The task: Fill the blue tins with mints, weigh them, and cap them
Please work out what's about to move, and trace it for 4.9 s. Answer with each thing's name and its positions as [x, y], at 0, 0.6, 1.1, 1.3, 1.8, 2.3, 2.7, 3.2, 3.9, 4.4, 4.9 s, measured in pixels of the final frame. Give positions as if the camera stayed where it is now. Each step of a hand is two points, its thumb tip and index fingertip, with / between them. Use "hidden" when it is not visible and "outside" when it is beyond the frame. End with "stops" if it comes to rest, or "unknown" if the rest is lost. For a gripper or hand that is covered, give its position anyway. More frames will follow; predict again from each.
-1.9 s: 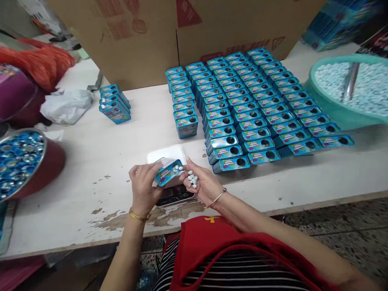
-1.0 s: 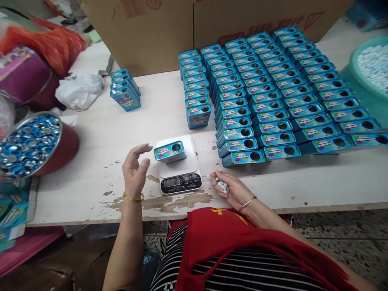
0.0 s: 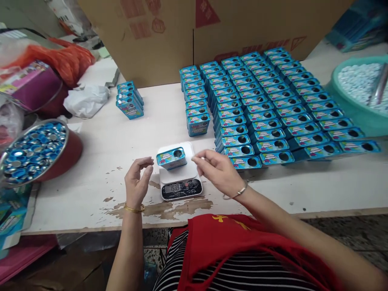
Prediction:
blue mint tin: [172, 158] [172, 158] [172, 158] [172, 158] [172, 158] [172, 158] [173, 158] [200, 131] stops
blue mint tin: [130, 107] [130, 107] [130, 107] [130, 107] [130, 107] [130, 107] [130, 107] [130, 107] [127, 107] [151, 156] [146, 158]
handful of white mints: [214, 182] [201, 166] [225, 196] [227, 197] [228, 196] [228, 196] [227, 196] [226, 195] [206, 184] [193, 178] [203, 198]
left hand: [151, 167]/[152, 160] [147, 171]/[149, 167] [147, 167]/[149, 162] [153, 165]/[151, 155] [164, 166]/[156, 145] [155, 159]/[154, 148] [176, 166]/[174, 149] [202, 136]/[200, 123] [131, 103]/[126, 106] [152, 158]/[149, 157] [116, 186]/[115, 183]
right hand: [194, 159]/[195, 165] [190, 151]/[189, 159] [216, 182]/[215, 185] [216, 182]/[217, 186] [217, 181]/[216, 185] [217, 181]/[215, 186] [217, 181]/[214, 185] [217, 178]/[212, 184] [177, 166]/[177, 173] [186, 171]/[187, 172] [199, 192]/[197, 192]

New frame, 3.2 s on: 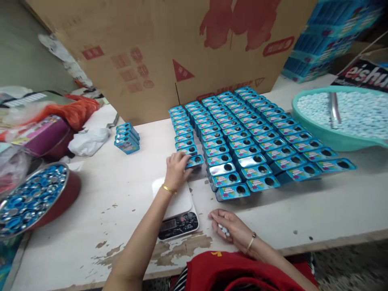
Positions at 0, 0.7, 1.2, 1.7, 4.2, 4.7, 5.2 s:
blue mint tin: [127, 145] [127, 147] [148, 192] [144, 194] stops
handful of white mints: [224, 230] [203, 219] [190, 213] [202, 236] hidden hidden hidden
left hand: [195, 168]/[191, 157] [130, 144]/[126, 147] [148, 195]/[145, 195] [113, 230]/[112, 225] [146, 199]/[141, 185] [123, 234]/[119, 226] [124, 245]/[119, 240]
right hand: [212, 212]/[211, 217] [173, 200]/[175, 208] [183, 205]/[184, 206] [197, 229]/[195, 229] unknown

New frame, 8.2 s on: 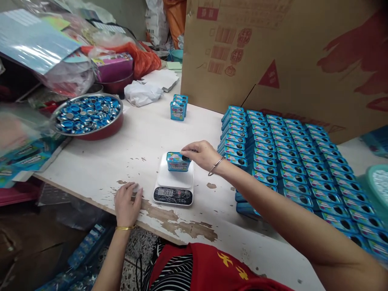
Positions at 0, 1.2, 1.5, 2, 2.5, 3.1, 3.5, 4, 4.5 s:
blue mint tin: [178, 162] [181, 159] [226, 164] [233, 168] stops
blue mint tin: [178, 112] [178, 112] [178, 112] [179, 103] [176, 111] [181, 157] [179, 161] stops
handful of white mints: hidden [230, 229] [229, 225] [223, 225] [223, 225] [226, 227] [229, 231] [220, 218] hidden
left hand: [141, 189]/[139, 185] [188, 166]/[187, 152] [230, 170]/[237, 156] [193, 111]/[191, 102] [179, 110]/[182, 106] [186, 154]/[183, 153] [180, 155]/[176, 145] [148, 174]/[147, 167] [170, 164]/[173, 159]
right hand: [182, 153]/[180, 156] [228, 214]/[222, 218] [227, 209]/[218, 214] [220, 206]/[212, 216] [220, 206]/[212, 216] [223, 211]/[217, 217] [225, 218]/[219, 217] [215, 217]/[213, 216] [188, 159]/[185, 160]

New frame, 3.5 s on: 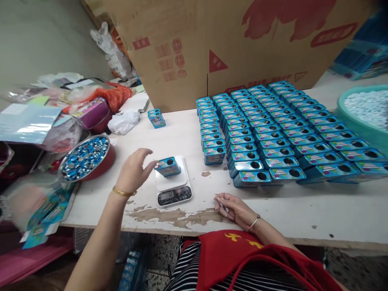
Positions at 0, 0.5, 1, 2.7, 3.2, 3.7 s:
handful of white mints: [226, 209] [214, 201] hidden hidden hidden hidden
left hand: [158, 162]/[154, 156] [143, 188]/[142, 183] [154, 173]/[156, 167] [157, 170]/[158, 167] [150, 183]/[151, 183] [150, 199]/[150, 195]
right hand: [217, 199]/[216, 201] [207, 201]/[210, 202] [168, 162]/[167, 164] unknown

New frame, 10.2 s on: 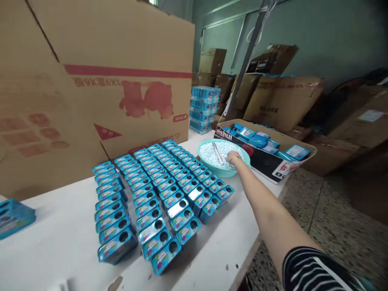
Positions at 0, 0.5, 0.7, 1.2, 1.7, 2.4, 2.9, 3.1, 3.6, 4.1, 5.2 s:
blue mint tin: outside outside outside outside outside [123, 281] stops
blue mint tin: [15, 221] [15, 221] [15, 221] [15, 221] [15, 221] [15, 221] [9, 248] outside outside stops

